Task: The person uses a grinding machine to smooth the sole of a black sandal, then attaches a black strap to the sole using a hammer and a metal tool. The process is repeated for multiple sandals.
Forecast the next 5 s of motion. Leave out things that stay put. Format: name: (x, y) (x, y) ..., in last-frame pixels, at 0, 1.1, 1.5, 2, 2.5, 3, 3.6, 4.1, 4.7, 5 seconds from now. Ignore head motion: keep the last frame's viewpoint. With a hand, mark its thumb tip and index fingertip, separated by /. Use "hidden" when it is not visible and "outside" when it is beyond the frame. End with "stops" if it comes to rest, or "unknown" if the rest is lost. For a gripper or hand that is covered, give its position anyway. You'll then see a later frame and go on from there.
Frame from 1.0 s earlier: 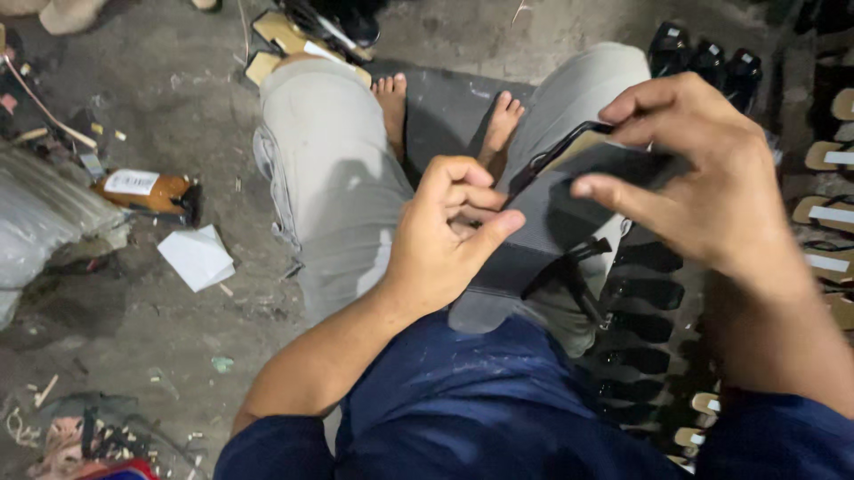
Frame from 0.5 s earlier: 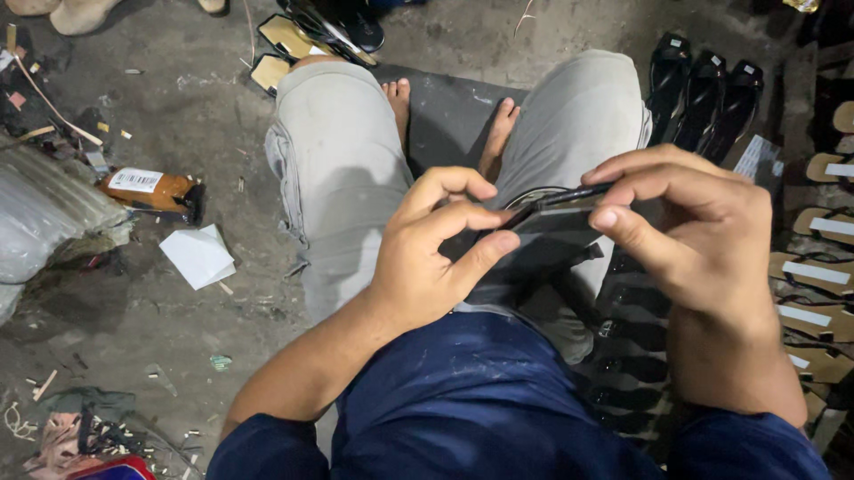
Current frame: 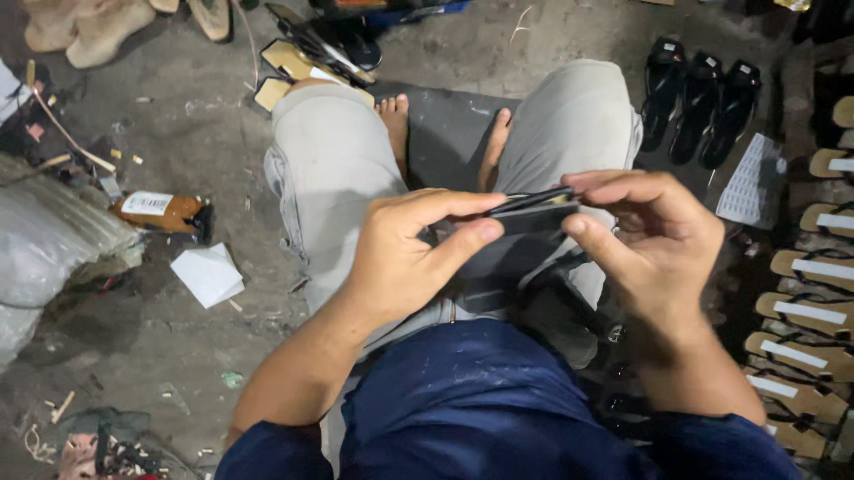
black thong sandal with gold ornament: (523, 233) (479, 235) (484, 203) (497, 197) (506, 203) (508, 205) (515, 206) (628, 287) (468, 274) (498, 217)
left hand: (497, 230)/(497, 197) (368, 182)/(359, 149) (508, 231)/(501, 188) (562, 217)/(559, 205) (561, 220)/(553, 202) (557, 223)/(548, 205) (553, 221)/(541, 201) (624, 308)/(628, 271) (500, 309)/(469, 267) (463, 267)/(426, 243)
right hand: (568, 219)/(584, 196) (556, 264)/(572, 226) (546, 225)/(562, 191) (557, 221)/(568, 201) (572, 228)/(574, 205) (591, 226)/(585, 209) (601, 214)/(588, 196) (701, 305)/(697, 273) (508, 281)/(505, 242) (496, 254)/(494, 212)

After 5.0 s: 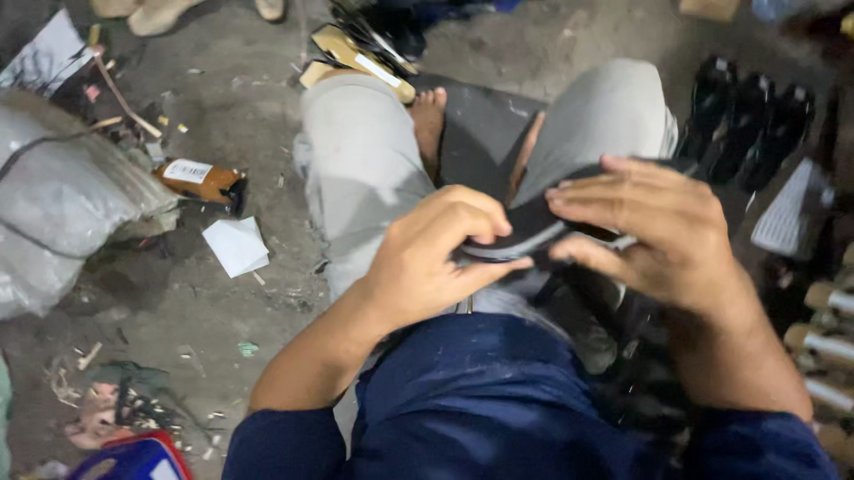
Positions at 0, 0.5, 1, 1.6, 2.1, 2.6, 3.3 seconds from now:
black thong sandal with gold ornament: (567, 216) (601, 197) (602, 198) (554, 119) (513, 153) (497, 209) (500, 227)
left hand: (523, 263)/(491, 233) (557, 261)/(536, 235) (542, 258)/(533, 238) (519, 211)/(508, 169) (504, 212)/(506, 174) (476, 205)/(482, 172) (459, 159)/(457, 126)
right hand: (556, 254)/(562, 211) (555, 254)/(565, 237) (556, 255)/(567, 238) (558, 184)/(557, 158) (524, 204)/(519, 186) (520, 246)/(511, 223) (520, 258)/(517, 239)

